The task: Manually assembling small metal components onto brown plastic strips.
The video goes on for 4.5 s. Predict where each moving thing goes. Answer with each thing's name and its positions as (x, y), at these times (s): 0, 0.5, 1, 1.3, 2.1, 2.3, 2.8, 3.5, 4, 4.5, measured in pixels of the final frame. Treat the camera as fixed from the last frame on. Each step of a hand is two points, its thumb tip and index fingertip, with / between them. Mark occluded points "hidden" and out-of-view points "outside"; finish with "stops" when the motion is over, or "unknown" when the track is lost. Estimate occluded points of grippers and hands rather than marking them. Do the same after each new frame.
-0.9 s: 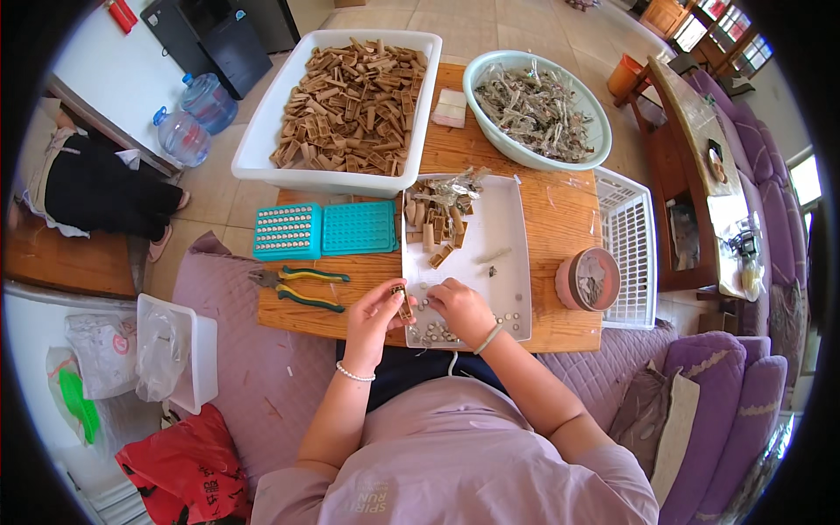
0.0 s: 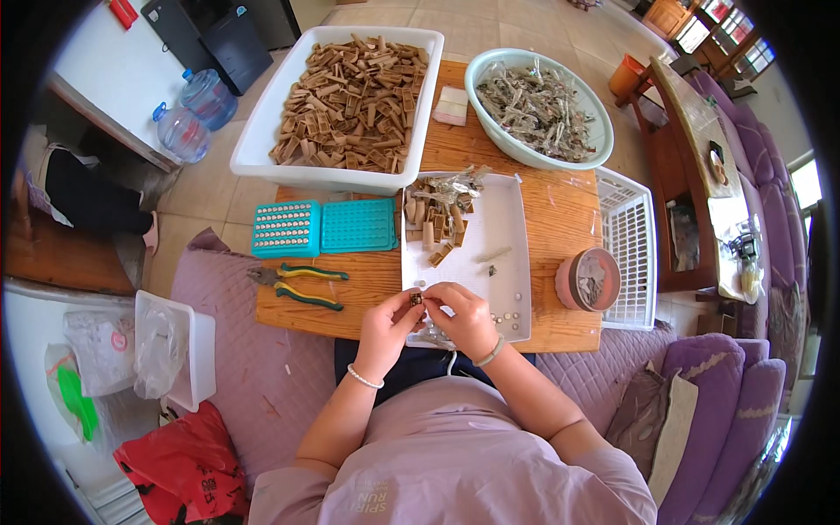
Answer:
brown plastic casing half with LED and metal parts: (416, 301) (427, 297) (428, 309) (429, 310) (422, 302) (418, 301) (409, 299) (373, 291) (370, 294) hidden
left hand: (420, 308)/(423, 292) (426, 310)/(428, 291) (421, 309)/(428, 298) (422, 308)/(428, 298) (415, 304)/(418, 282) (412, 305)/(412, 282) (401, 300)/(396, 276) (362, 291)/(361, 270) (360, 294)/(359, 274) unknown
right hand: (430, 304)/(429, 294) (432, 298)/(429, 280) (435, 305)/(426, 295) (434, 305)/(428, 294) (434, 323)/(434, 300) (433, 327)/(437, 300) (428, 317)/(431, 315) (430, 222)/(433, 206) (434, 215)/(432, 210) (446, 193)/(446, 181)

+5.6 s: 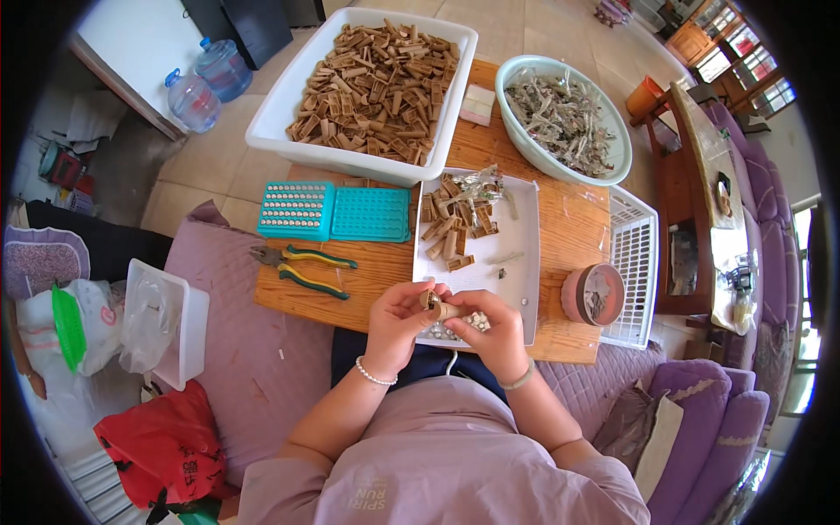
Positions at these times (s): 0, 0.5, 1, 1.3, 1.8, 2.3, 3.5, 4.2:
brown plastic casing half with LED and metal parts: (433, 303) (443, 311) (444, 313) (448, 314) (442, 310) (460, 338) (432, 303) (457, 308)
brown plastic casing cover half: (450, 311) (452, 315) (449, 313) (456, 315) (448, 310) (464, 338) (436, 301) (461, 307)
left hand: (436, 314)/(431, 283) (446, 330)/(442, 296) (447, 325)/(446, 293) (450, 325)/(455, 296) (454, 323)/(456, 295) (455, 346)/(458, 320) (427, 308)/(430, 265) (451, 310)/(458, 280)
right hand: (448, 322)/(453, 302) (450, 329)/(454, 306) (453, 322)/(460, 304) (454, 333)/(458, 311) (456, 331)/(468, 292) (450, 353)/(450, 315) (596, 283)/(599, 275) (595, 290)/(598, 286)

